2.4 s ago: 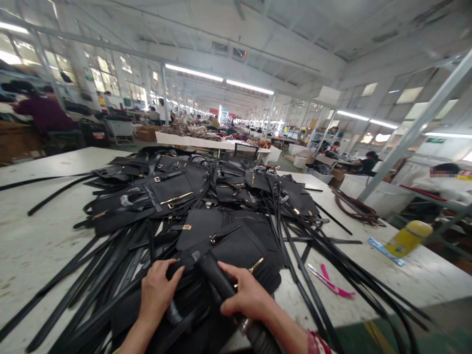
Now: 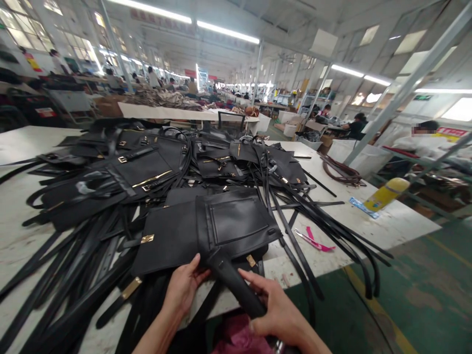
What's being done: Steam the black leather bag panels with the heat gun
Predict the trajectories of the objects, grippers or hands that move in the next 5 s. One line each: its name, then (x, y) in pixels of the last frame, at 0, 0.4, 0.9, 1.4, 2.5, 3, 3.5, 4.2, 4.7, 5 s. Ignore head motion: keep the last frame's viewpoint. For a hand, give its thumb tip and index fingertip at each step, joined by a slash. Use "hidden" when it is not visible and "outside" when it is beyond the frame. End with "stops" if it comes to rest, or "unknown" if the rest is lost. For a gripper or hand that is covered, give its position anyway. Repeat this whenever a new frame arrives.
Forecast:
black heat gun with grey hose: (237, 287) (232, 272) (242, 254) (283, 245) (208, 219) (243, 213) (287, 230) (241, 259) (248, 289) (229, 278)
black leather bag panel: (203, 231) (196, 228) (200, 233) (196, 230) (193, 258) hidden hidden (159, 165) stops
black leather bag panel: (188, 196) (188, 196) (188, 196) (188, 196) (188, 196) (188, 196) (188, 196) (209, 210) (208, 229) (207, 230)
left hand: (202, 256)/(205, 261) (199, 257)/(203, 262) (201, 257)/(204, 260) (210, 256)/(204, 252) (202, 269)/(202, 292) unknown
right hand: (255, 334)/(240, 272) (236, 316)/(231, 256) (243, 288)/(244, 238) (282, 257)/(281, 233) (206, 232)/(203, 208) (237, 238)/(241, 196) (283, 252)/(287, 214) (250, 297)/(240, 244) (263, 327)/(244, 271) (240, 311)/(227, 259)

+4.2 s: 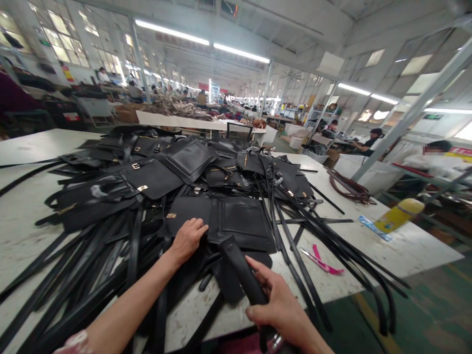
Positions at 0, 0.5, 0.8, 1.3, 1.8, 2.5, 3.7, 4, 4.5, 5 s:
black heat gun with grey hose: (246, 275) (252, 309) (232, 295) (258, 294) (248, 299) (235, 278) (250, 261) (253, 295) (240, 242) (241, 222)
black leather bag panel: (215, 220) (213, 239) (212, 240) (213, 240) (213, 240) (207, 237) (212, 246) (212, 253) (213, 264) (213, 268)
left hand: (203, 233)/(211, 229) (201, 267)/(205, 265) (199, 265)/(203, 266) (209, 270)/(209, 280) (204, 270)/(210, 271) (196, 266)/(210, 268) (211, 270)/(212, 274) (211, 277)/(211, 284) (212, 291)/(211, 295) (200, 291)/(199, 311)
right hand: (254, 319)/(245, 259) outside/(248, 289) (243, 335)/(231, 274) (268, 339)/(256, 274) (260, 348)/(244, 281) (239, 320)/(235, 261) (246, 290)/(248, 244) (263, 347)/(249, 276) (240, 257)/(237, 228) (234, 235)/(238, 209)

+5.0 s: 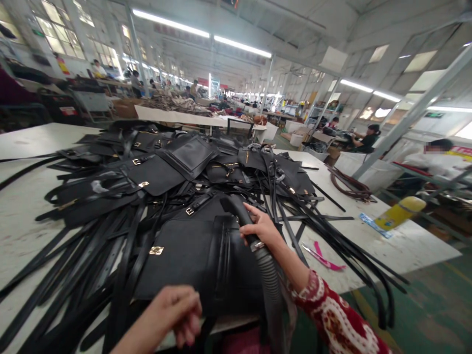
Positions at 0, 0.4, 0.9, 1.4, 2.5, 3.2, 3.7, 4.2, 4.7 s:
black heat gun with grey hose: (244, 218) (252, 243) (235, 236) (242, 226) (248, 259) (251, 259) (247, 282) (241, 271) (259, 279)
black leather bag panel: (218, 264) (217, 266) (215, 266) (218, 267) (215, 270) (212, 274) (215, 280) (215, 279) (220, 282)
left hand: (205, 287)/(204, 306) (219, 222)/(219, 220) (216, 226)/(218, 222) (217, 223)/(217, 219) (221, 220)/(219, 224) (206, 239)/(205, 239) (213, 252)/(212, 248) (213, 253)/(213, 248) (214, 246)/(213, 230)
right hand: (238, 232)/(242, 205) (248, 259)/(249, 224) (230, 249)/(234, 219) (237, 237)/(243, 212) (247, 280)/(240, 239) (249, 286)/(252, 240) (245, 320)/(247, 260) (237, 305)/(245, 255) (257, 317)/(262, 265)

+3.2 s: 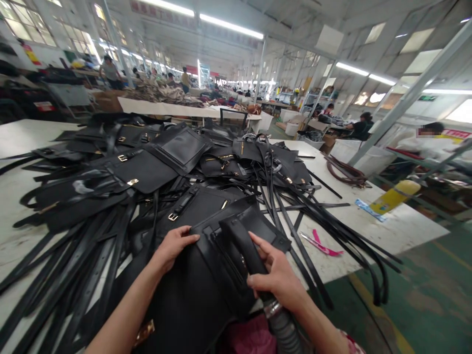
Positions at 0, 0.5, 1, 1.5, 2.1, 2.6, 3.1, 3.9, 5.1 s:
black heat gun with grey hose: (249, 254) (246, 277) (240, 267) (258, 273) (257, 277) (261, 278) (250, 287) (244, 288) (172, 264)
black leather bag panel: (210, 270) (214, 276) (214, 275) (219, 277) (218, 277) (221, 276) (220, 279) (217, 283) (212, 263)
pink thread snips: (320, 245) (320, 245) (320, 245) (320, 245) (320, 245) (320, 245) (320, 245) (320, 245) (312, 236)
left hand: (201, 235)/(201, 235) (210, 248)/(209, 244) (210, 250)/(210, 244) (211, 242)/(209, 226) (216, 247)/(218, 244) (214, 240)/(215, 240) (214, 245)/(212, 229) (211, 237)/(212, 229) (172, 260)/(177, 251)
right hand: (248, 283)/(249, 234) (245, 318)/(246, 255) (236, 303)/(243, 249) (258, 311)/(261, 259) (258, 315)/(259, 264) (264, 321)/(264, 267) (258, 341)/(253, 273) (247, 341)/(248, 272) (311, 234)/(313, 234)

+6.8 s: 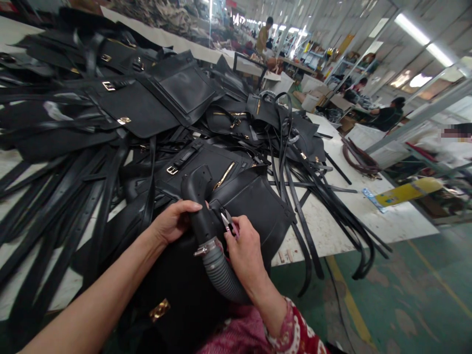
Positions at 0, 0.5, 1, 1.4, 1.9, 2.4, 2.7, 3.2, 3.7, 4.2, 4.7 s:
pink thread snips: (231, 226) (226, 225) (228, 222) (227, 219) (231, 226) (225, 220) (223, 217) (235, 226) (230, 230) (216, 212) (231, 218)
right hand: (231, 234)/(229, 225) (230, 230)/(224, 223) (233, 227)/(226, 221) (234, 224)/(226, 220) (236, 230)/(229, 221) (234, 225)/(226, 219) (233, 225)/(228, 223) (233, 217)/(229, 214) (235, 225)/(227, 216) (227, 209)/(227, 216) (233, 216)/(228, 209)

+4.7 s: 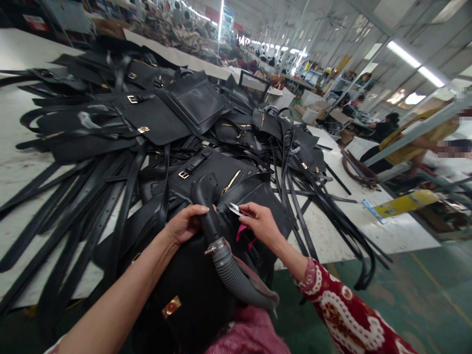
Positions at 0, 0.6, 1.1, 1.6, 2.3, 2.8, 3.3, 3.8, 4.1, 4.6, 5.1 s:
black heat gun with grey hose: (209, 218) (204, 224) hidden hidden (238, 220) (229, 210) (268, 205) (273, 205) (278, 208) (282, 212) (275, 240)
black leather bag panel: (211, 256) (220, 237) (220, 234) (221, 232) (219, 247) (223, 251) (226, 247) (232, 242) (235, 240) (235, 240) (232, 251)
pink thread snips: (240, 219) (233, 218) (305, 220) (332, 231) stops
right hand: (241, 218)/(236, 211) (219, 224)/(220, 219) (305, 214)/(303, 211) (289, 224)/(288, 212) (258, 268)/(249, 220) (224, 229)/(227, 210) (263, 212)/(265, 201) (267, 211)/(275, 197) (270, 216)/(282, 199) (273, 219)/(286, 201) (285, 267)/(269, 240)

